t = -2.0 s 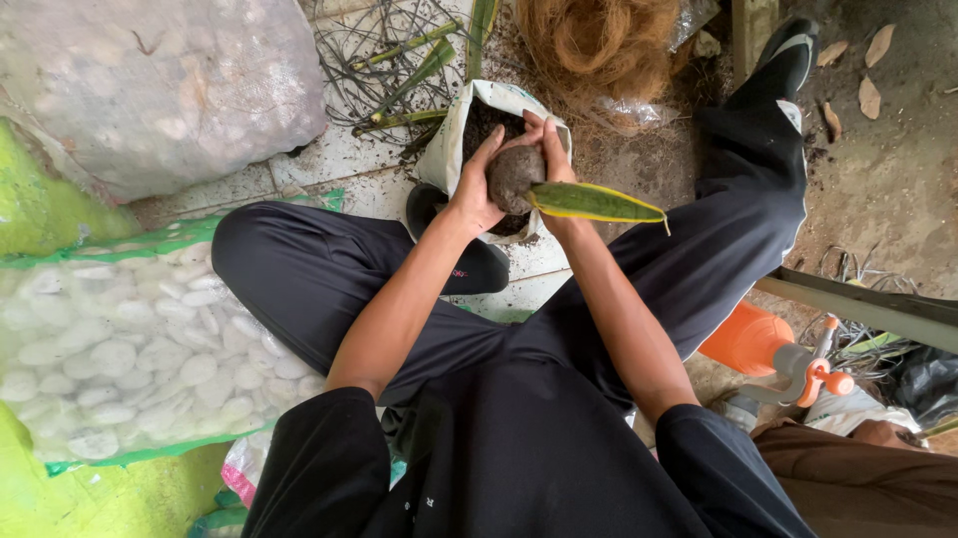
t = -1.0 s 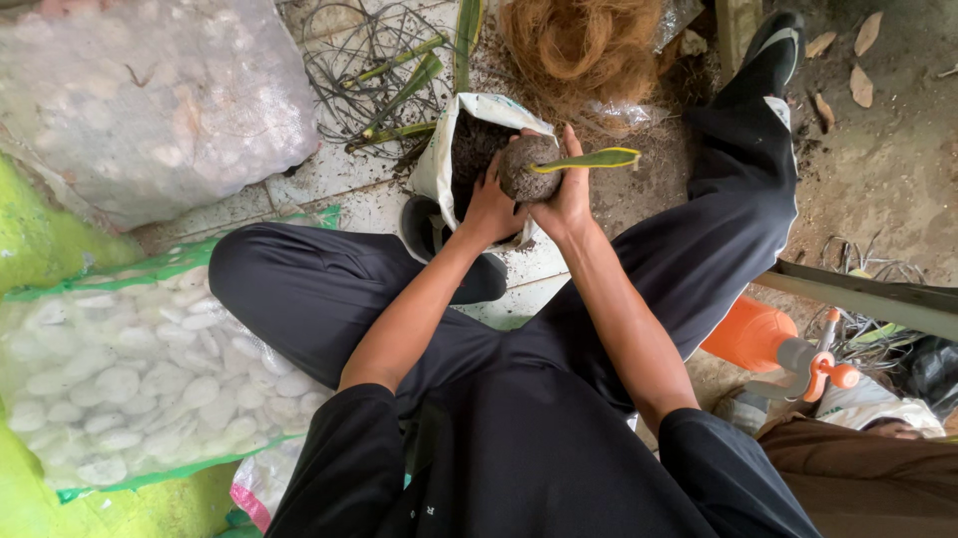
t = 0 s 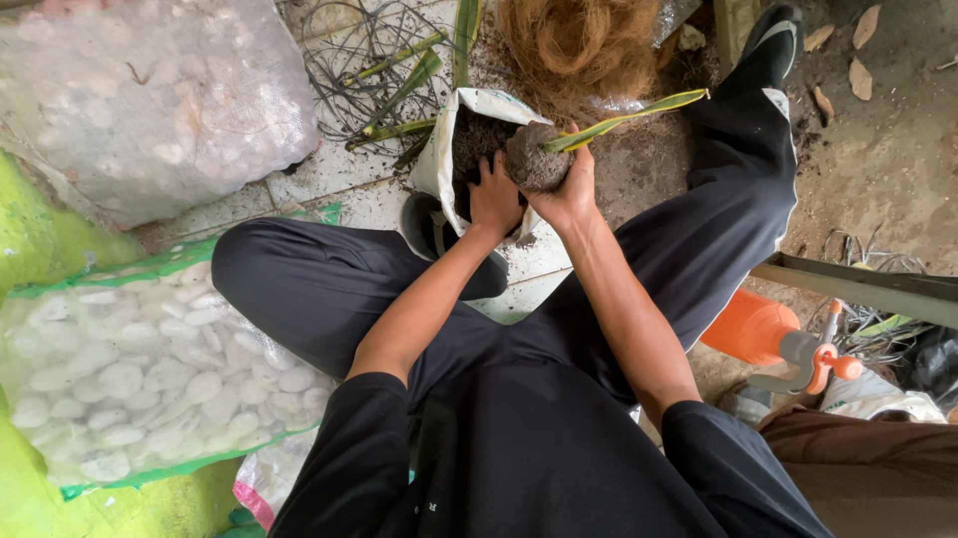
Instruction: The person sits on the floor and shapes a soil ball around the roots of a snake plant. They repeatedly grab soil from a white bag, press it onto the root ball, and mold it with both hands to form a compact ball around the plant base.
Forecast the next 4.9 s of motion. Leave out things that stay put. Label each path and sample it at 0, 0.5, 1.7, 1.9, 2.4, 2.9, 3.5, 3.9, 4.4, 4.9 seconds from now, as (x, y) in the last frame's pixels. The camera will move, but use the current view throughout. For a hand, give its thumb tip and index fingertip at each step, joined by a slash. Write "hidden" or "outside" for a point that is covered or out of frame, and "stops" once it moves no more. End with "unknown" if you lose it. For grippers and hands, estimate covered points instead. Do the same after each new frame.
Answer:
snake plant with soil root ball: (537, 157) (545, 157) (552, 154) stops
left hand: (523, 199)/(513, 155) (500, 178)/(498, 153) (487, 177)/(484, 152) (482, 177)/(489, 152) (489, 161)/(496, 146) (516, 204)/(526, 153) (492, 169)/(505, 141) (486, 154)/(485, 136) (495, 165)/(491, 146) (494, 172)/(495, 147)
right hand: (576, 125)/(535, 121) (584, 130)/(547, 125) (588, 129)/(554, 123) stops

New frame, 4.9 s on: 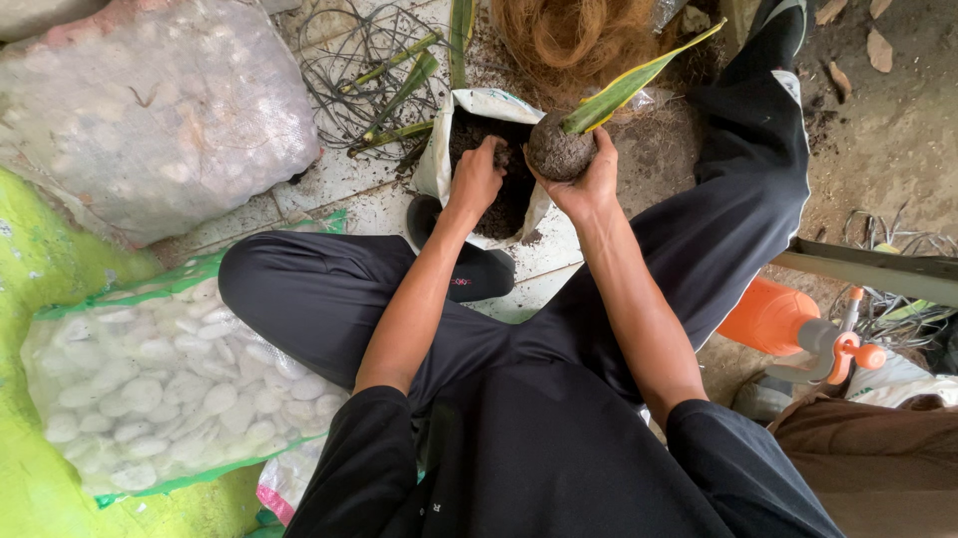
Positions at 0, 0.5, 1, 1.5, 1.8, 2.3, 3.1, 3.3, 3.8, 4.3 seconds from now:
left hand: (498, 169)/(498, 144) (498, 169)/(493, 152) (509, 182)/(487, 174) (515, 225)/(494, 160) (498, 189)/(500, 160) (490, 168)/(484, 142) (510, 156)/(496, 122) (514, 192)/(509, 135) (486, 157)/(493, 122) (480, 159)/(483, 135)

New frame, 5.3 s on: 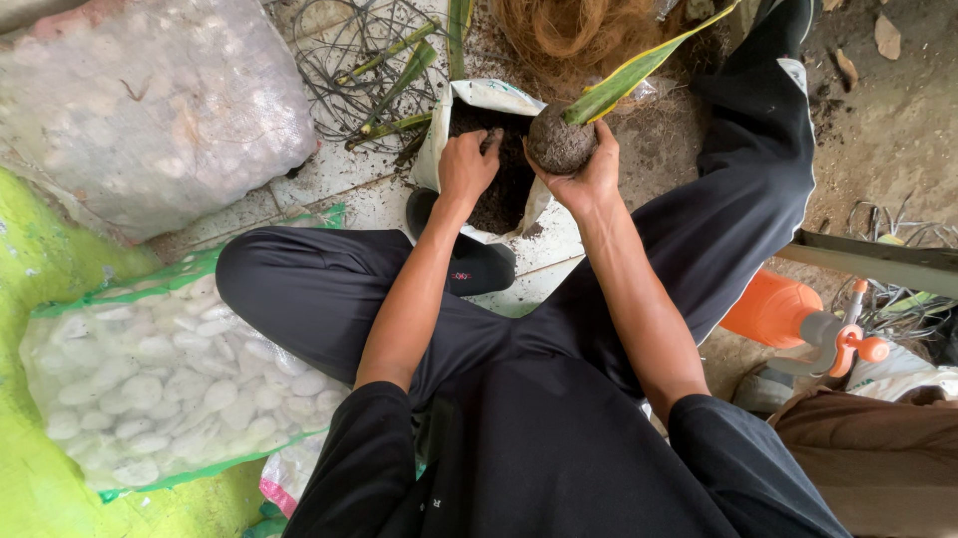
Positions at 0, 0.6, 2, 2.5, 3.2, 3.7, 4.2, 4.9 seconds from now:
snake plant with soil root ball: (561, 138) (562, 137) (564, 137) (566, 138) (562, 138) (564, 139) (562, 141) (531, 158)
left hand: (498, 135)/(488, 145) (497, 149)/(485, 160) (510, 201)/(519, 162) (500, 144)/(498, 152) (485, 131)/(497, 118) (483, 144)/(500, 119) (479, 141)/(500, 121) (475, 140)/(505, 143)
right hand: (595, 116)/(559, 108) (596, 116)/(561, 105) (596, 118)/(562, 106) (600, 116)/(565, 106) (598, 117)/(560, 107) (599, 113)/(561, 107) (601, 111)/(562, 109) (567, 116)/(528, 124)

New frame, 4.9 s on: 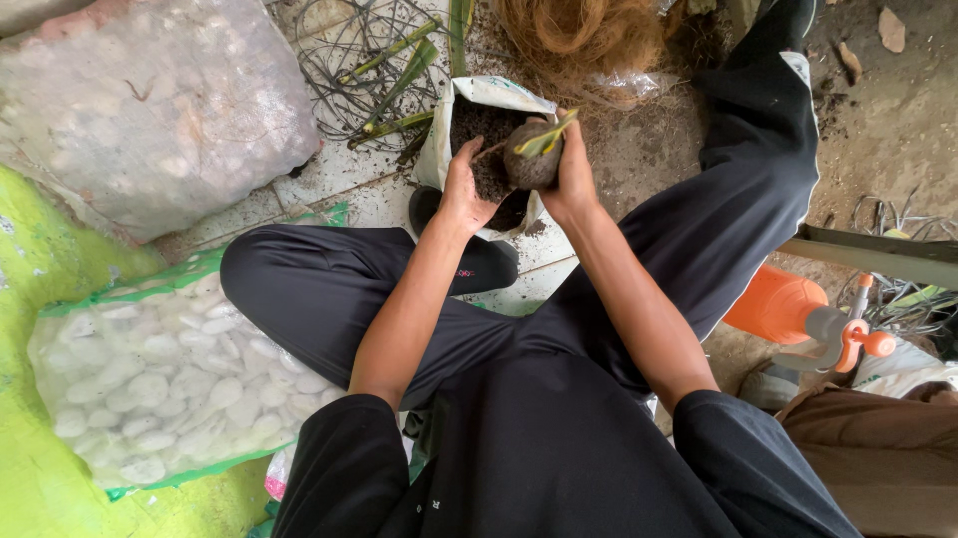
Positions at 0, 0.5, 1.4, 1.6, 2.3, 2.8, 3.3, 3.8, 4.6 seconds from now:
snake plant with soil root ball: (533, 155) (504, 170) (497, 179) (497, 181) (487, 180) (484, 178) (484, 167) (488, 172) (515, 156)
left hand: (477, 138)/(506, 140) (476, 149)/(495, 145) (479, 154)/(501, 149) (481, 151)/(503, 146) (469, 152)/(490, 147) (466, 154)/(486, 152) (462, 144)/(480, 140) (459, 144)/(482, 142) (472, 143)/(478, 132)
right hand: (568, 113)/(529, 121) (532, 130)/(509, 137) (497, 143)/(488, 146) (498, 144)/(489, 149) (488, 143)/(477, 148) (480, 142)/(469, 136) (510, 119)/(492, 97) (491, 137)/(486, 125) (541, 114)/(511, 113)

